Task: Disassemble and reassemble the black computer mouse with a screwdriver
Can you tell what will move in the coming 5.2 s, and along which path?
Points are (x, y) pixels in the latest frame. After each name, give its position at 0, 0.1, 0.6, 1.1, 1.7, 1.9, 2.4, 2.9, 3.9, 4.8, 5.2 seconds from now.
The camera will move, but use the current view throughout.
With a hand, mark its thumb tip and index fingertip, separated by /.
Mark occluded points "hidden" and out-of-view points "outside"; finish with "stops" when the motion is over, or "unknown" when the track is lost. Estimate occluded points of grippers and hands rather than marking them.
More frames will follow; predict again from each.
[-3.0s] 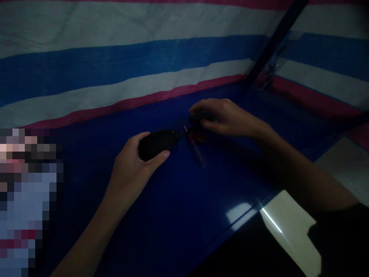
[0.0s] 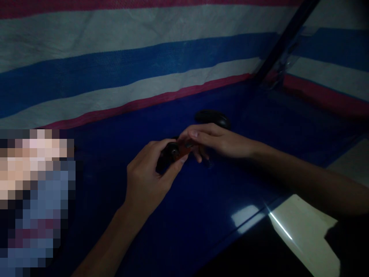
right hand: (187, 137)/(182, 148) (188, 145)/(177, 144) (184, 141)/(193, 155) (186, 151)/(185, 153) (188, 158)/(176, 147) (188, 151)/(180, 149) (187, 140)/(187, 149) (192, 156)/(179, 140) (191, 154)/(178, 136) (189, 158)/(181, 141) (190, 162)/(176, 140)

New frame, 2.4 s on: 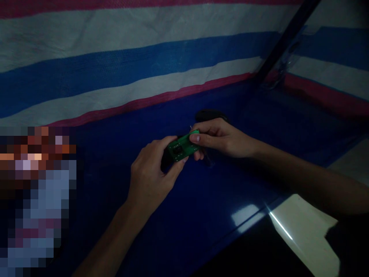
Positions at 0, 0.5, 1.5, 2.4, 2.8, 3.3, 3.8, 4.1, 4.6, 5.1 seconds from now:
left hand: (180, 155)/(176, 140) (180, 152)/(173, 144) (179, 153)/(174, 138) (181, 153)/(179, 144) (177, 149)/(176, 146) (184, 159)/(182, 135) (178, 150)/(175, 144) (179, 151)/(174, 140) (182, 153)/(182, 144) (181, 153)/(182, 144)
right hand: (188, 139)/(187, 148) (193, 155)/(180, 139) (192, 153)/(179, 135) (190, 157)/(182, 140) (191, 162)/(177, 139) (188, 140)/(193, 149) (189, 151)/(180, 142) (188, 147)/(189, 149) (190, 161)/(191, 160) (189, 160)/(190, 160)

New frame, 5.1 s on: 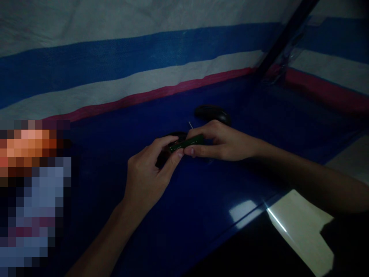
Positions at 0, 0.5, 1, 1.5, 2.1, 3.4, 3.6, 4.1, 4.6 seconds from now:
green and orange circuit board: (186, 143) (185, 143) (179, 143) (180, 143) (181, 141) (177, 142) (179, 140) (176, 141) (182, 139)
left hand: (179, 150)/(179, 140) (179, 150)/(179, 140) (176, 144)/(173, 140) (175, 146)/(172, 141) (182, 151)/(174, 138) (182, 153)/(176, 132) (179, 150)/(173, 133) (180, 146)/(170, 129) (179, 145)/(172, 139)
right hand: (187, 157)/(188, 156) (186, 156)/(187, 155) (189, 158)/(174, 137) (188, 157)/(175, 134) (187, 157)/(178, 132) (187, 142)/(181, 139) (188, 144)/(180, 135) (190, 154)/(177, 134) (192, 136)/(202, 146)

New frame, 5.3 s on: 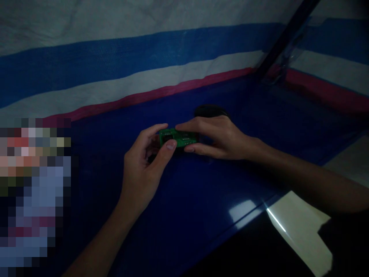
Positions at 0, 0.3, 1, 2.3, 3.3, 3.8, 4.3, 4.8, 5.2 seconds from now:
black mouse bottom shell: (153, 157) (153, 157) (153, 157) (153, 157) (153, 157) (153, 157) (153, 157) (162, 148) (170, 143)
green and orange circuit board: (177, 138) (181, 141) (175, 142) (173, 138) (177, 137) (169, 148) (165, 149) (165, 147) (167, 146)
left hand: (175, 142)/(168, 127) (184, 151)/(180, 139) (180, 146)/(176, 137) (179, 148)/(167, 133) (167, 140)/(157, 129) (147, 147)/(142, 131) (150, 144)/(149, 135) (153, 153)/(157, 138) (149, 150)/(155, 136)
right hand: (189, 152)/(177, 131) (191, 136)/(198, 145) (188, 154)/(175, 134) (188, 149)/(174, 139) (187, 148)/(177, 133) (176, 154)/(167, 146) (171, 151)/(160, 149) (173, 148)/(164, 150) (194, 116)/(191, 108)

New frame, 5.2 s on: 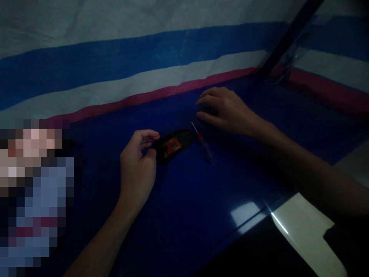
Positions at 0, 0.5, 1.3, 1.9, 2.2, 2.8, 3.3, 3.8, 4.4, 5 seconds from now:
black mouse bottom shell: (174, 144) (174, 144) (174, 144) (180, 158) (180, 161) (181, 160) (179, 161) (188, 156) (162, 163) (141, 153)
black mouse top cover: (211, 112) (201, 110) (174, 143) (183, 146) (183, 150) (182, 147) (181, 148) (185, 146) hidden hidden
screwdriver with clear purple handle: (204, 145) (204, 145) (204, 145) (204, 145) (204, 145) (204, 145) (204, 145) (204, 145) (204, 145) (208, 131)
left hand: (152, 151)/(158, 137) (148, 145)/(149, 131) (147, 134)/(144, 127) (160, 125)/(170, 130) (165, 129)/(172, 135) (161, 135)/(168, 138) (156, 136)/(166, 137) (206, 155)/(181, 126) (165, 135)/(164, 135) (137, 126)/(136, 126)
right hand: (197, 116)/(194, 109) (200, 125)/(191, 106) (183, 152)/(161, 140) (188, 163)/(166, 135) (188, 169)/(165, 139) (181, 122)/(175, 134) (184, 124)/(174, 128) (194, 124)/(177, 123) (210, 128)/(195, 129) (211, 133)/(203, 131)

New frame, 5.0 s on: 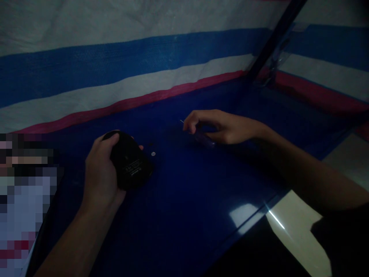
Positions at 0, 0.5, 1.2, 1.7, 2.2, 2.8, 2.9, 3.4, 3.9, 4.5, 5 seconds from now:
black mouse bottom shell: (129, 161) (162, 196) (161, 197) (166, 203) (167, 204) (176, 206) (175, 207) (173, 210) (172, 211) (170, 213) (170, 215)
screwdriver with clear purple handle: (198, 135) (205, 129) (206, 135) (207, 130) (201, 125) (194, 126) (185, 120) (200, 127) (190, 124) (189, 122) (190, 120)
left hand: (124, 133)/(123, 133) (163, 150)/(172, 149) (160, 144)/(172, 149) (172, 153)/(178, 154) (174, 152)/(178, 155) (184, 157)/(187, 160) (182, 156)/(188, 160) (182, 156)/(187, 162) (182, 156)/(186, 162) (182, 157)/(188, 165) (184, 157)/(189, 166)
right hand: (201, 137)/(193, 135) (204, 140)/(206, 127) (204, 150)/(208, 149) (200, 145)/(201, 136) (195, 137)/(196, 125) (165, 144)/(189, 136) (166, 145)/(177, 132) (172, 156)/(176, 141) (176, 157)/(176, 139) (183, 156)/(172, 141) (183, 156)/(173, 142)

